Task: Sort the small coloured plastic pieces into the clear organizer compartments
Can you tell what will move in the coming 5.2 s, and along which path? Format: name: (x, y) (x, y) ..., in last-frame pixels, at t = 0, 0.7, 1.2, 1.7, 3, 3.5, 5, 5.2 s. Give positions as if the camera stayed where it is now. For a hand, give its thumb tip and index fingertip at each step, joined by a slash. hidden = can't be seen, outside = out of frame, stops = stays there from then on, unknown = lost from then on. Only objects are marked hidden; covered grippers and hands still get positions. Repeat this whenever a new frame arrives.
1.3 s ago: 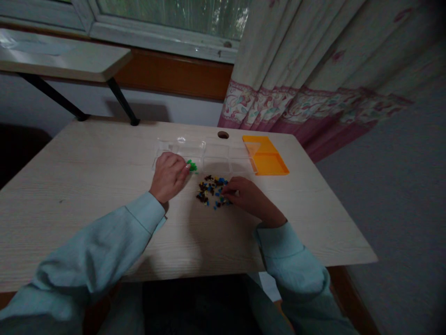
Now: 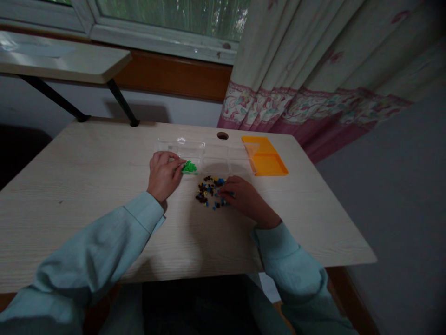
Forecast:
small pale plastic piece: hidden (214, 187) (211, 187) (184, 163) hidden hidden hidden hidden
left hand: (182, 166)/(187, 162) (206, 191)/(213, 183) (207, 193)/(212, 190) (183, 163)/(185, 163) (184, 165)/(183, 162) (184, 164)/(182, 163) (207, 191)/(209, 186) (207, 190)/(208, 186)
right hand: (222, 194)/(217, 195) (216, 188)/(215, 190) (211, 192)/(209, 194) (235, 192)/(233, 192) (233, 198)/(231, 196) (232, 197)/(230, 198) (210, 189)/(207, 192) (211, 187)/(207, 193)

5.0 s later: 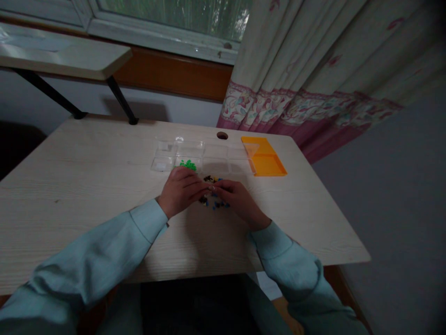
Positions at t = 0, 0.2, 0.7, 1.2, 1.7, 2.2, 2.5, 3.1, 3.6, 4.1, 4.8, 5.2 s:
small pale plastic piece: (212, 187) (210, 186) (183, 163) hidden hidden hidden hidden hidden hidden hidden hidden hidden
small blue plastic piece: hidden hidden hidden hidden hidden hidden (221, 180) (216, 177) (206, 163) (207, 162) hidden hidden
left hand: (208, 191)/(209, 186) (207, 190)/(208, 186) (183, 163)/(182, 163) (181, 162)/(182, 161) (188, 168)/(191, 166) (193, 175)/(198, 173) (196, 177)/(199, 175) (215, 178)/(213, 174) (205, 165)/(203, 164) (205, 165)/(205, 161) (215, 183)/(221, 176) (214, 178)/(214, 176)
right hand: (210, 189)/(207, 192) (211, 187)/(207, 193) (238, 170)/(231, 169) (230, 184)/(228, 185) (223, 181)/(220, 180) (222, 182)/(220, 179) (223, 179)/(221, 180) (221, 176)/(219, 178) (226, 187)/(226, 187) (226, 195)/(225, 194) (225, 183)/(225, 184) (226, 181)/(223, 181)

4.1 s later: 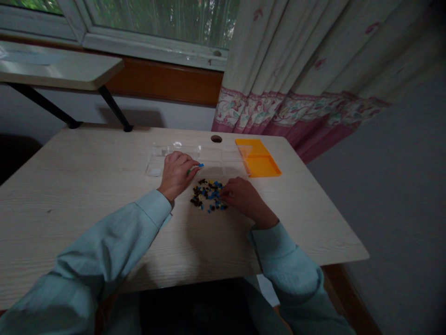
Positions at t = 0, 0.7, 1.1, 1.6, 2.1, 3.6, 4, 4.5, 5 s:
small blue plastic piece: hidden (218, 184) (213, 181) (201, 168) (206, 173) (206, 173) (206, 173) (206, 173) hidden
left hand: (199, 168)/(199, 165) (210, 186)/(216, 179) (209, 181)/(209, 179) (200, 169)/(198, 167) (199, 168)/(201, 165) (205, 174)/(203, 171) (205, 174)/(203, 172) (200, 170)/(201, 168) (210, 185)/(214, 179)
right hand: (222, 197)/(221, 197) (220, 185)/(219, 186) (221, 184)/(218, 183) (230, 192)/(229, 193) (226, 186)/(225, 187) (221, 192)/(220, 191) (220, 194)/(218, 192) (218, 191)/(217, 191) (219, 182)/(219, 182)

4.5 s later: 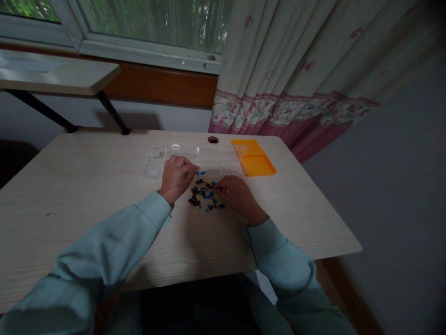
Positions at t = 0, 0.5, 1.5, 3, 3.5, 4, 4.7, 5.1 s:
small blue plastic piece: (213, 188) (214, 180) (199, 170) hidden hidden hidden hidden hidden
small blue plastic piece: hidden hidden hidden (220, 190) (215, 184) (211, 183) (199, 169) hidden
left hand: (197, 170)/(198, 168) (207, 184)/(211, 178) (198, 171)/(198, 168) (197, 171)/(200, 169) (205, 183)/(209, 179) (207, 186)/(207, 183) (197, 172)/(199, 169) (196, 171)/(201, 168)
right hand: (215, 190)/(214, 191) (216, 181)/(216, 182) (225, 186)/(224, 188) (224, 190)/(223, 191) (219, 186)/(218, 187) (216, 183)/(214, 184) (224, 186)/(222, 186) (223, 186)/(222, 186)

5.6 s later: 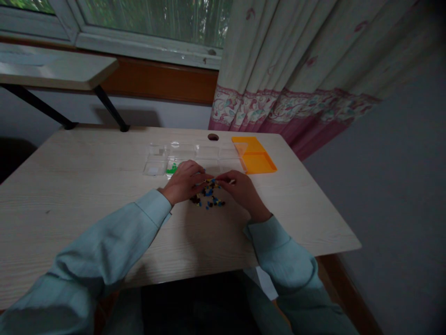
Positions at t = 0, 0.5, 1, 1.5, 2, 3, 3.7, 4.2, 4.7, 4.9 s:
small blue plastic piece: (214, 180) (211, 180) (204, 171) (201, 169) hidden hidden hidden hidden hidden hidden
small blue plastic piece: hidden hidden hidden hidden (213, 189) (212, 179) (202, 170) (200, 168) hidden hidden
left hand: (207, 184)/(212, 177) (208, 183)/(210, 180) (203, 174)/(204, 171) (199, 170)/(199, 168) (199, 170)/(199, 168) (208, 185)/(211, 179) (202, 173)/(200, 169) (199, 170)/(199, 166) stops
right hand: (218, 181)/(216, 180) (213, 182)/(209, 182) (214, 190)/(212, 189) (214, 194)/(212, 190) (214, 192)/(212, 191) (214, 183)/(211, 182) (218, 187)/(218, 187) (218, 189)/(216, 190) (218, 187)/(215, 188) (218, 185)/(215, 186)

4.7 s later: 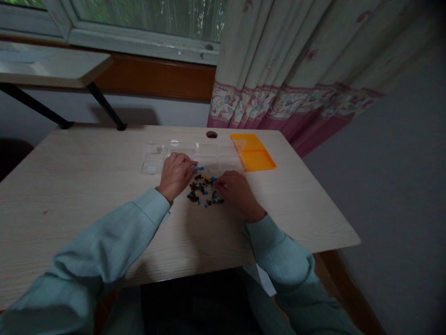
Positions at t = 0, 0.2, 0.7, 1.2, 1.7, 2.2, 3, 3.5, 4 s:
small blue plastic piece: (215, 182) (214, 181) (212, 178) (206, 174) (198, 167) hidden hidden hidden hidden
small blue plastic piece: hidden hidden hidden hidden hidden (208, 186) (209, 179) (201, 167) (198, 166)
left hand: (197, 168)/(198, 163) (196, 167)/(199, 162) (206, 185)/(210, 177) (204, 176)/(204, 173) (197, 168)/(196, 165) (196, 167)/(199, 162) (207, 184)/(207, 180) (200, 170)/(198, 167) (198, 168)/(197, 166)
right hand: (217, 185)/(214, 186) (217, 183)/(214, 184) (215, 179)/(213, 180) (215, 180)/(212, 180) (211, 193)/(208, 192) (212, 189)/(209, 189) (212, 181)/(210, 181) (221, 178)/(218, 179) (218, 181)/(214, 178)

